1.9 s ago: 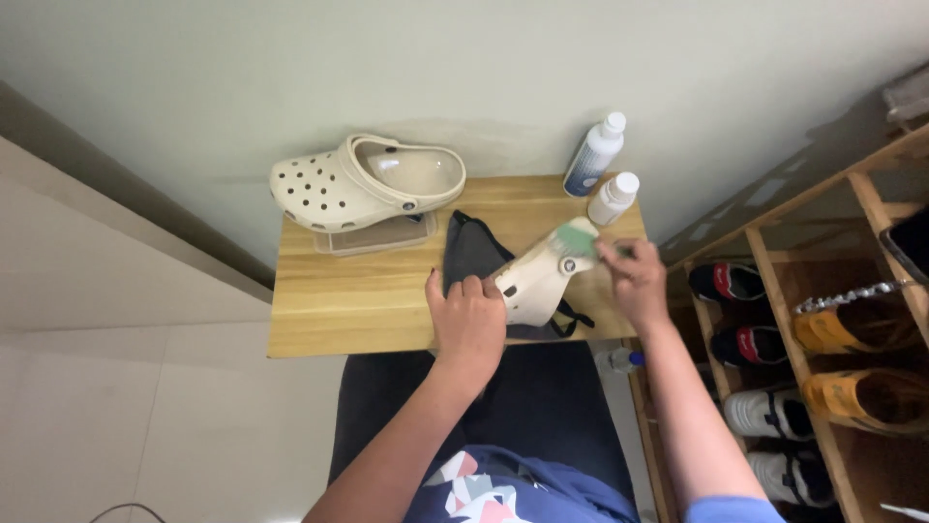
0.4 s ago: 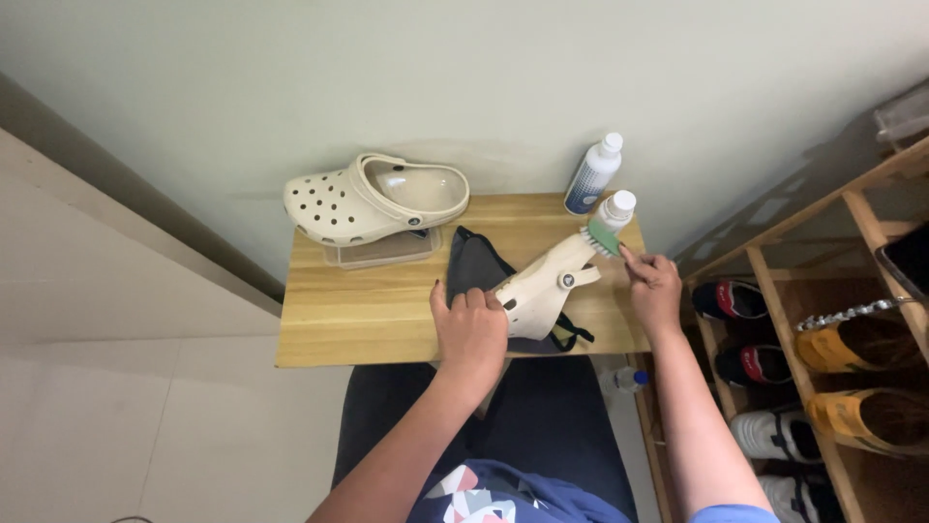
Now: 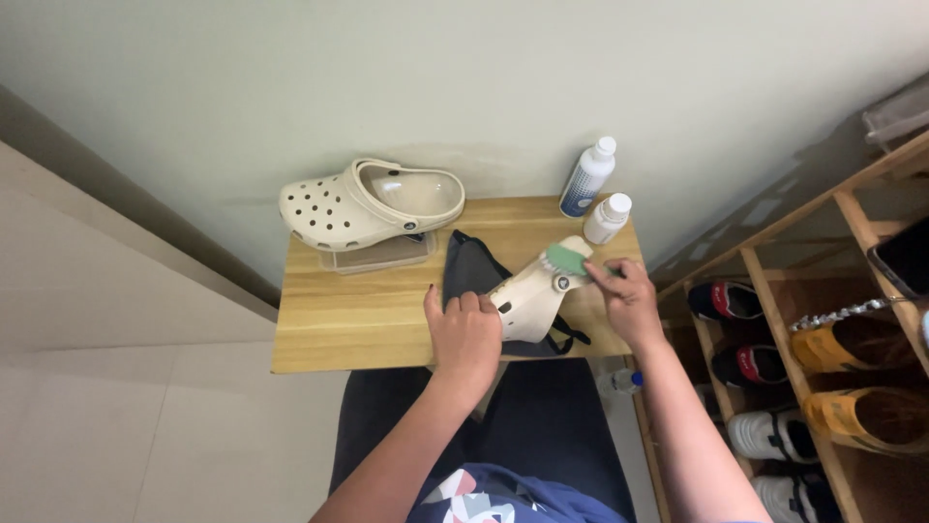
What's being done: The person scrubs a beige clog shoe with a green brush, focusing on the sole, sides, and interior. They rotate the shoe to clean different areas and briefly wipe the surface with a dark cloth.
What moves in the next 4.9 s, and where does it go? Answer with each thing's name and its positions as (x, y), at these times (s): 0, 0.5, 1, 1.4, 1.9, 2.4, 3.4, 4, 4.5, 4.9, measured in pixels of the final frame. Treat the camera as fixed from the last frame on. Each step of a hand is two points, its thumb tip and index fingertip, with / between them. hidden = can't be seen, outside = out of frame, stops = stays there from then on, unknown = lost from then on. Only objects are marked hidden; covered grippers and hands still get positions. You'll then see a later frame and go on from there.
green scrub brush: (582, 266) (591, 253) (599, 243) (580, 267) (575, 269) (584, 259) (610, 248) (592, 259) (609, 251) (583, 265)
right hand: (600, 272)/(595, 263) (609, 263)/(603, 253) (610, 260)/(601, 250) (603, 274)/(590, 264) (605, 270)/(595, 270) (610, 267)/(604, 264) (624, 266)/(612, 254) (609, 270)/(603, 265) (618, 268)/(611, 256) (600, 276)/(592, 266)

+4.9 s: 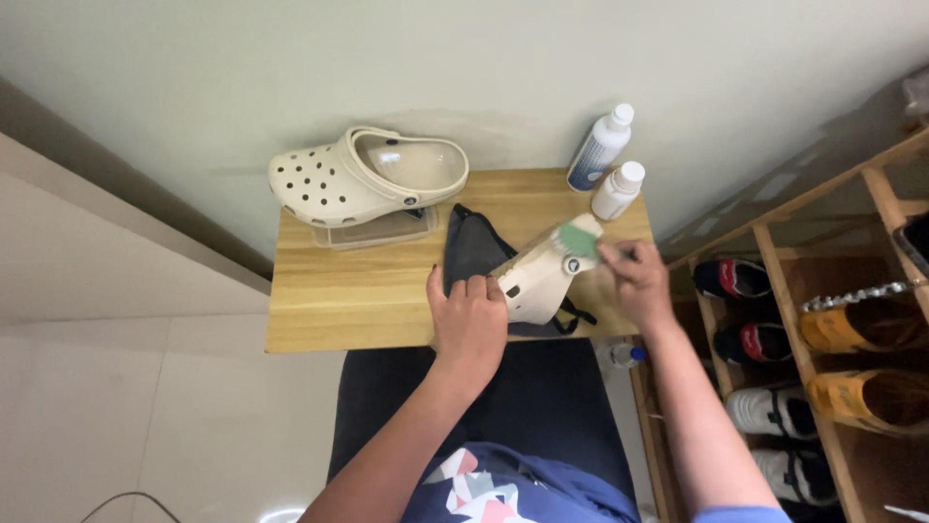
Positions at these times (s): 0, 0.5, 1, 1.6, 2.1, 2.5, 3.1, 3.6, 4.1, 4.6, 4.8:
green scrub brush: (591, 245) (588, 248) (602, 236) (586, 252) (577, 252) (600, 238) (602, 232) (601, 232) (573, 244) (568, 258) (550, 282)
left hand: (479, 295)/(486, 283) (479, 298)/(487, 283) (480, 296)/(487, 284) (481, 297)/(488, 283) (481, 297)/(489, 285) (481, 298)/(488, 284) (480, 297)/(487, 285) (482, 298)/(489, 284) (482, 302)/(490, 286) (490, 305)/(496, 298) (495, 310)/(499, 318)
right hand: (608, 257)/(600, 246) (611, 254)/(604, 246) (619, 252)/(610, 239) (612, 258)/(604, 260) (607, 256)/(599, 259) (616, 255)/(610, 248) (615, 255)/(606, 245) (616, 255)/(603, 251) (605, 274)/(581, 258) (576, 300)/(562, 285) (571, 309)/(561, 289)

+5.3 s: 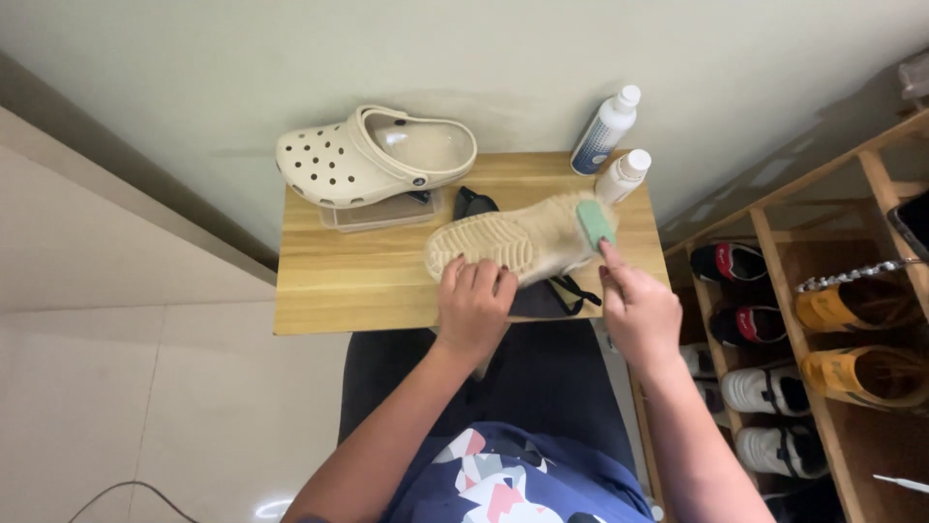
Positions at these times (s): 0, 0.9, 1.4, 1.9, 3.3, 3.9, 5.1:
beige clog shoe: (520, 244) (530, 258) (531, 260) (526, 259) (524, 263) (527, 262) (511, 249)
green scrub brush: (599, 237) (563, 274) (603, 258) (616, 256) (544, 253) (574, 231) (633, 237)
left hand: (504, 267)/(507, 277) (524, 323)/(508, 235) (523, 331)/(505, 239) (497, 329)/(480, 242) (491, 278)/(495, 256) (497, 275)/(501, 265) (480, 277)/(471, 231)
right hand: (603, 275)/(596, 245) (586, 306)/(572, 282) (607, 291)/(604, 273) (615, 288)/(616, 271) (566, 283)/(554, 267) (585, 261)/(582, 242) (644, 262)/(642, 236)

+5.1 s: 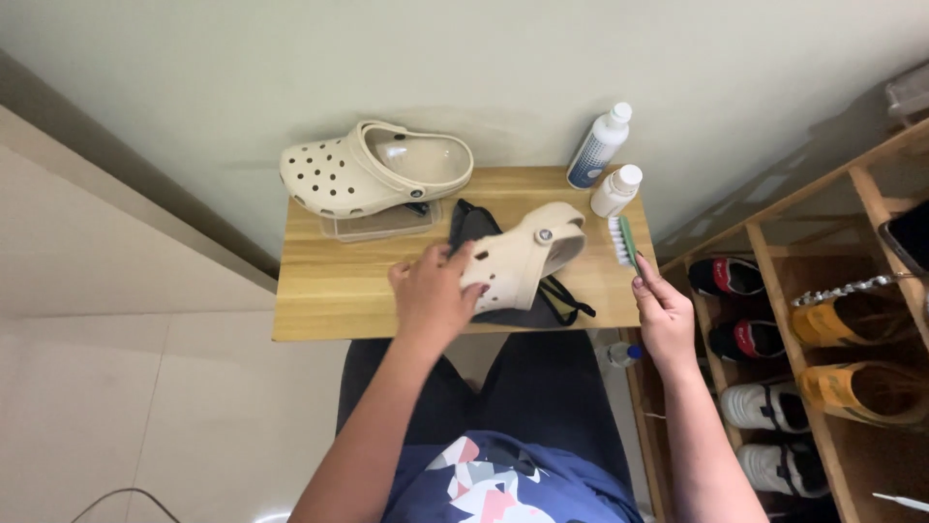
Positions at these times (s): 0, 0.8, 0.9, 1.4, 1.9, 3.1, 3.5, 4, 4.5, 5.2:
green scrub brush: (629, 251) (570, 289) (546, 293) (555, 270) (540, 275) (552, 270) (533, 286) (559, 269) (528, 288) (512, 282)
left hand: (478, 289)/(470, 244) (477, 299)/(454, 257) (486, 307)/(459, 255) (483, 313)/(454, 256) (484, 314)/(457, 258) (486, 314)/(457, 258) (486, 312)/(457, 258) (471, 339)/(417, 257) (480, 335)/(432, 266) (482, 332)/(433, 272)
right hand: (639, 275)/(637, 250) (576, 322)/(576, 298) (557, 327)/(551, 307) (553, 309)/(550, 284) (546, 311)/(543, 281) (555, 307)/(550, 277) (544, 321)/(538, 295) (561, 310)/(555, 282) (540, 325)/(529, 303) (533, 322)/(513, 302)

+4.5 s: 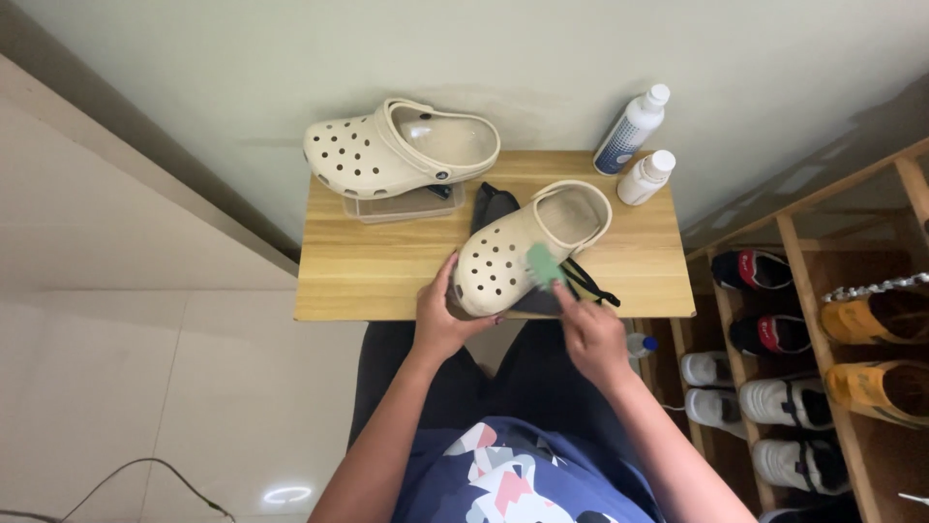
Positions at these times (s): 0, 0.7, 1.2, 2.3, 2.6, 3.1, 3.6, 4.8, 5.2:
beige clog shoe: (528, 245) (532, 247) (536, 241) (549, 237) stops
green scrub brush: (552, 275) (536, 268) (555, 261) (427, 203) (435, 198) (449, 197) (444, 197) (491, 203) (571, 292)
left hand: (503, 320)/(455, 249) (502, 318)/(455, 255) (507, 317)/(460, 252) (521, 317)/(480, 249) stops
right hand: (562, 313)/(552, 290) (556, 310)/(537, 288) (574, 304)/(558, 279) (446, 208)/(437, 203) (455, 211)/(450, 206) (474, 193)/(463, 187) (471, 192)/(481, 186) (535, 215)/(531, 205) (603, 323)/(604, 309)

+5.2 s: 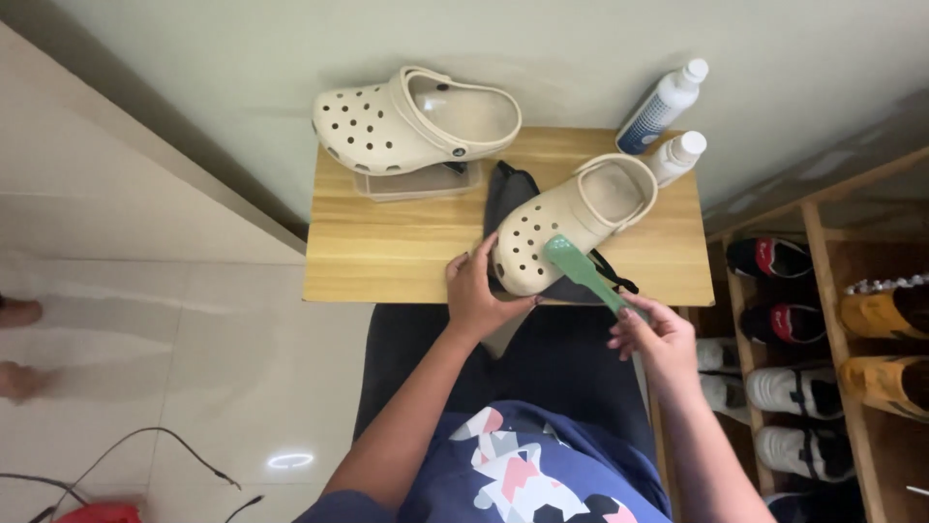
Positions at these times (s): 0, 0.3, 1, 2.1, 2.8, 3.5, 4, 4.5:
green scrub brush: (589, 278) (572, 276) (573, 270) (592, 262) (579, 279) (587, 274) (603, 257) (573, 271)
left hand: (539, 301)/(494, 232) (525, 283)/(488, 236) stops
right hand: (622, 310)/(623, 296) (594, 306)/(591, 298) (596, 287)/(590, 292) (604, 287)/(598, 293) (595, 297)/(590, 303) (603, 294)/(600, 299) (611, 284)/(605, 284) (589, 298)/(587, 286)

